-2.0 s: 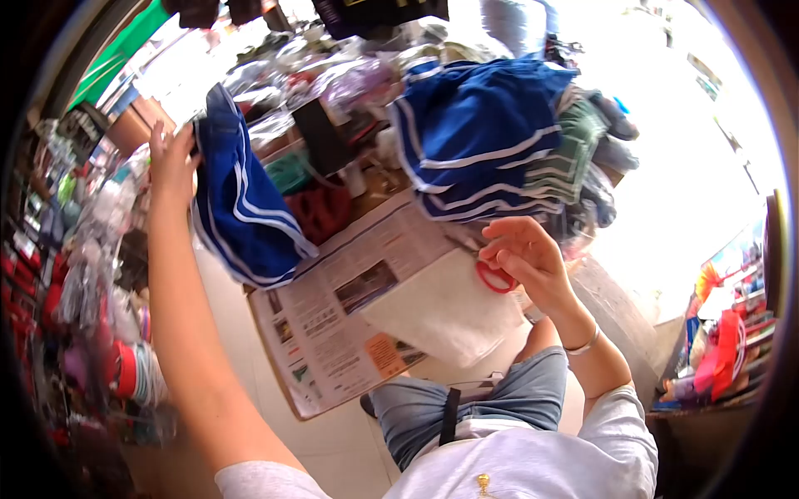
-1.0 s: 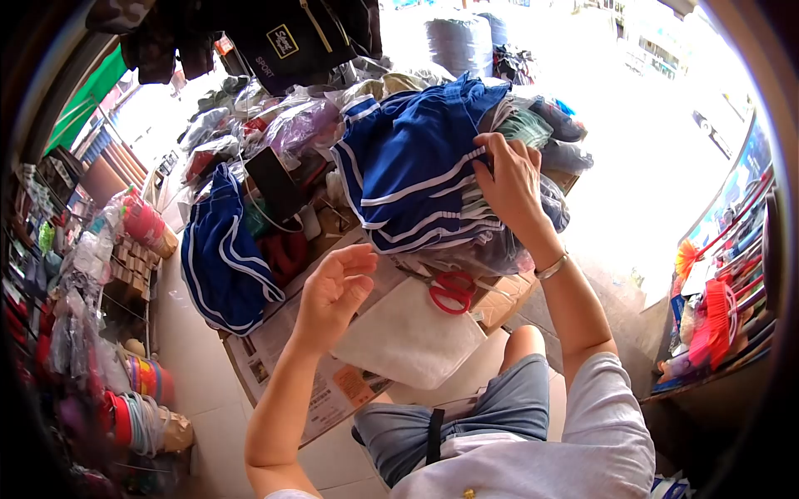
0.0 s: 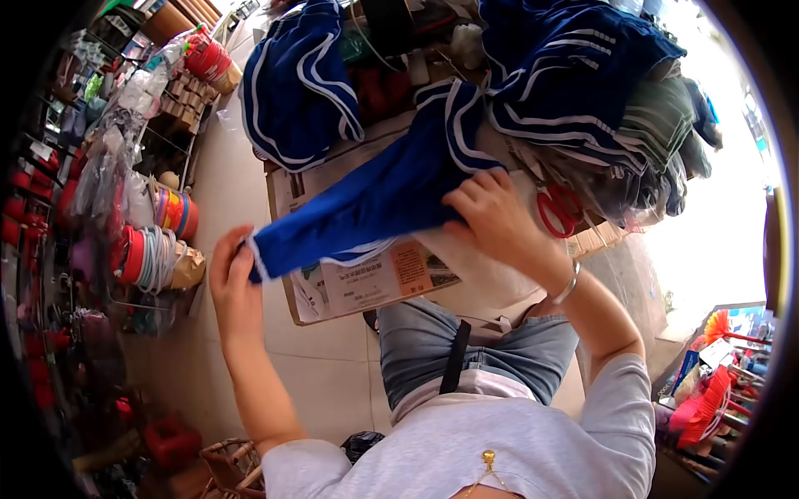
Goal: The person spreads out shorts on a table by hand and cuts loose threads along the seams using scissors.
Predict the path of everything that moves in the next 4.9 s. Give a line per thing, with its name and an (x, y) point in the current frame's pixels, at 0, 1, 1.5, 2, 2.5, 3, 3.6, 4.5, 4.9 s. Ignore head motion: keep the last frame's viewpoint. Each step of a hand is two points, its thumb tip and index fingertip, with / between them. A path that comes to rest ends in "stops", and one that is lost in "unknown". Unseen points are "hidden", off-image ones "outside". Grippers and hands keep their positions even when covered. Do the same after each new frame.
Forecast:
blue shorts with white stripes: (387, 193) (241, 217) (298, 62) (404, 221) (408, 217) (424, 220) (424, 220) (405, 225) (397, 228)
left hand: (242, 248)/(242, 227) (78, 318)/(46, 245) (72, 257)/(52, 224) (305, 323)/(298, 308) (358, 245)/(356, 236) (558, 337)/(558, 328) (541, 306)/(555, 288) (356, 327)/(334, 297) (334, 325)/(326, 307)
right hand: (454, 231)/(451, 203) (397, 282)/(376, 254) (577, 66)/(557, 29) (515, 287)/(505, 262) (512, 296)/(509, 275) (503, 351)/(503, 337) (488, 347)/(481, 339) (517, 286)/(520, 270) (530, 237)/(530, 232)

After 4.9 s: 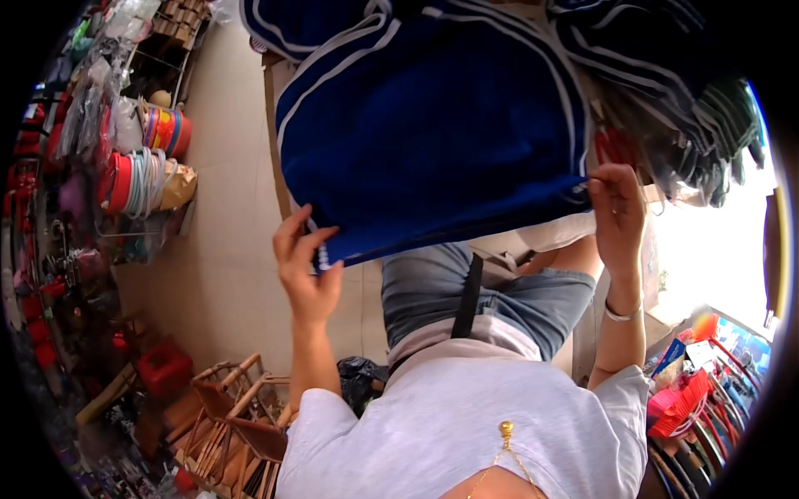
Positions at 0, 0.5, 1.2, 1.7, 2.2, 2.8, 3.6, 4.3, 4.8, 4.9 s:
blue shorts with white stripes: (431, 137) (453, 104) (448, 103) (458, 113) (504, 104) (519, 110) (476, 84) (414, 91) (420, 98) (418, 99)
red-handled scissors: (609, 140) (609, 140) (609, 140) (609, 140) (618, 148) (602, 307) (571, 171) hidden (655, 31) (638, 166)
white cloth: (556, 232) (556, 232) (556, 232) (556, 232) (556, 232) (556, 232) (528, 219) hidden hidden hidden
small white fabric strip: hidden hidden (566, 183) (566, 183) (566, 183) (557, 179) (511, 144) (507, 163) (520, 173) (523, 175)
left hand: (337, 253)/(329, 230) (261, 179)/(286, 167) (290, 174)/(302, 150) (321, 175)/(323, 153) (525, 204)/(551, 172) (561, 171)/(552, 169) (499, 126)/(490, 126) (494, 153)/(493, 149) stops
right hand: (590, 181)/(592, 176) (592, 154)/(599, 148) (603, 125)/(602, 113) (626, 168)/(630, 154) (625, 173)/(638, 139) (654, 350)/(574, 283) (584, 189)/(594, 160) unknown

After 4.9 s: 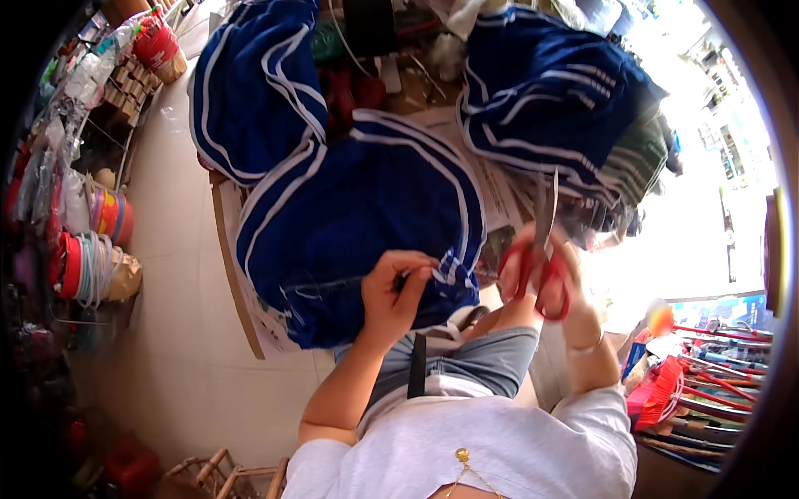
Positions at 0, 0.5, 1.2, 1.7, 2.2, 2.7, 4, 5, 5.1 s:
blue shorts with white stripes: (356, 231) (404, 234) (417, 234) (417, 232) (413, 234) (413, 234) (425, 236) (422, 243) (419, 243)
red-handled scissors: (541, 256) (510, 330) (515, 323) (512, 312) (525, 318) (487, 343) (500, 353) (491, 330) (490, 331)
small white fabric strip: (447, 283) (459, 290) (476, 280) (475, 279) (473, 291) hidden hidden hidden hidden
left hand: (424, 265)/(423, 263) (454, 299)/(449, 296) (474, 287)/(471, 282) (475, 287)/(464, 281) (473, 289)/(465, 287) (577, 356)/(624, 343) (452, 295)/(460, 294) (468, 325)/(466, 311) (463, 323)/(464, 313)
right hand: (552, 282)/(511, 242) (529, 346)/(477, 327) (533, 335)/(484, 329) (530, 321)/(479, 316) (539, 328)/(497, 325) (501, 346)/(481, 340) (487, 377)/(489, 332) (468, 337)/(483, 303) (467, 338)/(482, 304)

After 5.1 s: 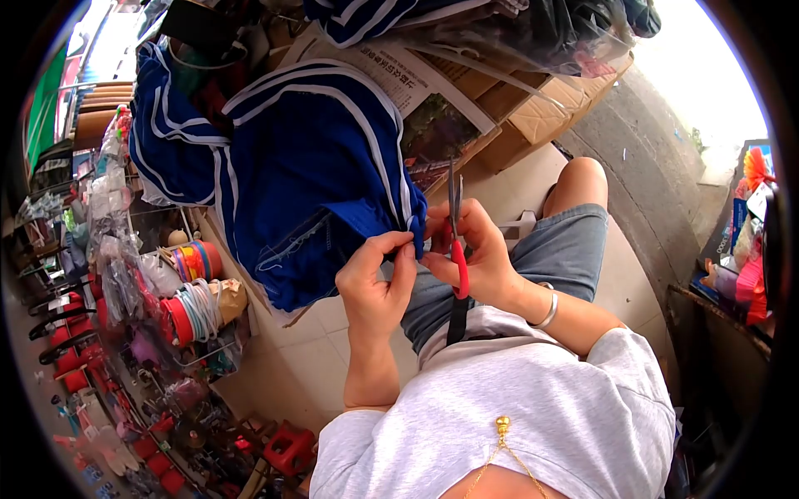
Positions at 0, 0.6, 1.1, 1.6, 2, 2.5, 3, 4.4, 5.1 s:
blue shorts with white stripes: (318, 181) (317, 180) (319, 181) (318, 180) (320, 179) (323, 183) (323, 183) (302, 164) (310, 161)
red-handled scissors: (458, 243) (471, 295) (461, 297) (457, 290) (459, 289) (521, 255) (486, 242) (437, 92) (445, 191)
left hand: (407, 247)/(401, 234) (394, 246)/(392, 243) (404, 245)/(399, 243) (408, 245)/(404, 244) (407, 246)/(402, 246) (389, 254)/(386, 253) (584, 241)/(626, 219) (284, 231)/(264, 220) (284, 218)/(281, 220)
right hand: (424, 262)/(430, 212) (474, 321)/(440, 305) (463, 290)/(441, 315) (461, 269)/(430, 307) (466, 260)/(432, 304) (542, 235)/(493, 258) (485, 271)/(479, 261) (416, 88)/(416, 51) (414, 213)/(414, 162)

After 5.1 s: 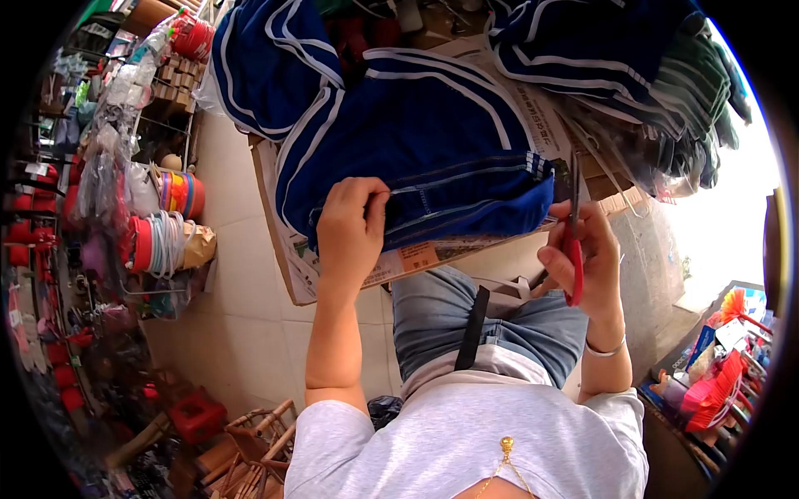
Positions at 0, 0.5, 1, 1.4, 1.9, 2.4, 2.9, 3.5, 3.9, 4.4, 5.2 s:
red-handled scissors: (573, 243) (522, 274) (471, 281) (459, 254) (463, 247) (467, 246) (462, 283) (461, 303) (460, 312) (479, 334) (467, 316)
left hand: (385, 195)/(382, 195) (358, 185)/(364, 186) (393, 203)/(389, 191) (401, 187)/(405, 191) (395, 196)/(407, 196) (379, 200)/(395, 202) (267, 202)/(292, 210) (604, 324)/(612, 315) (617, 353)/(667, 341) (574, 295)/(601, 283) (327, 230)/(304, 218)
right hand: (541, 250)/(555, 210) (497, 300)/(498, 257) (500, 296)/(438, 284) (483, 249)/(422, 264) (488, 236)/(424, 253) (483, 239)/(430, 251) (489, 294)/(434, 292) (456, 330)/(429, 333) (473, 343)/(447, 339) (475, 344)/(450, 341) (484, 333)/(444, 323)

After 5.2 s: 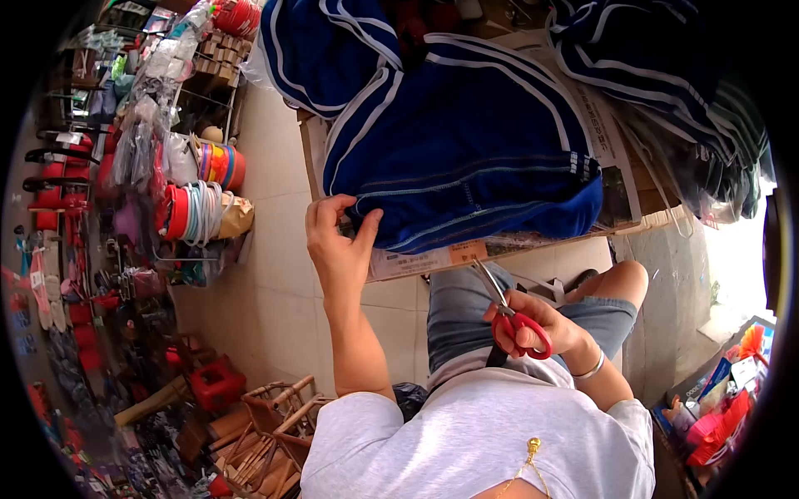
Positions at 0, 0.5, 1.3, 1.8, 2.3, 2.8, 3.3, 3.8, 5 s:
blue shorts with white stripes: (459, 147) (458, 146) (455, 146) (461, 150) (461, 150) (461, 150) (465, 152) (468, 166) (479, 165)
red-handled scissors: (511, 317) (478, 302) (405, 265) (470, 311) (531, 310) (581, 308) (642, 252) (626, 244) (639, 279)
left hand: (376, 214)/(354, 199) (359, 216)/(355, 218) (355, 221)/(352, 222) (368, 225)/(366, 231) (621, 324)/(668, 313) (458, 269)/(496, 245) (522, 246)/(531, 213) (514, 287)/(516, 254) (551, 254)/(580, 208)
right hand: (526, 337)/(486, 321) (501, 327)/(444, 303) (399, 274)/(394, 281) (460, 328)/(447, 319) (510, 333)/(504, 316) (577, 338)/(566, 300) (625, 272)/(629, 223) (596, 246)/(612, 213) (623, 271)/(620, 220)

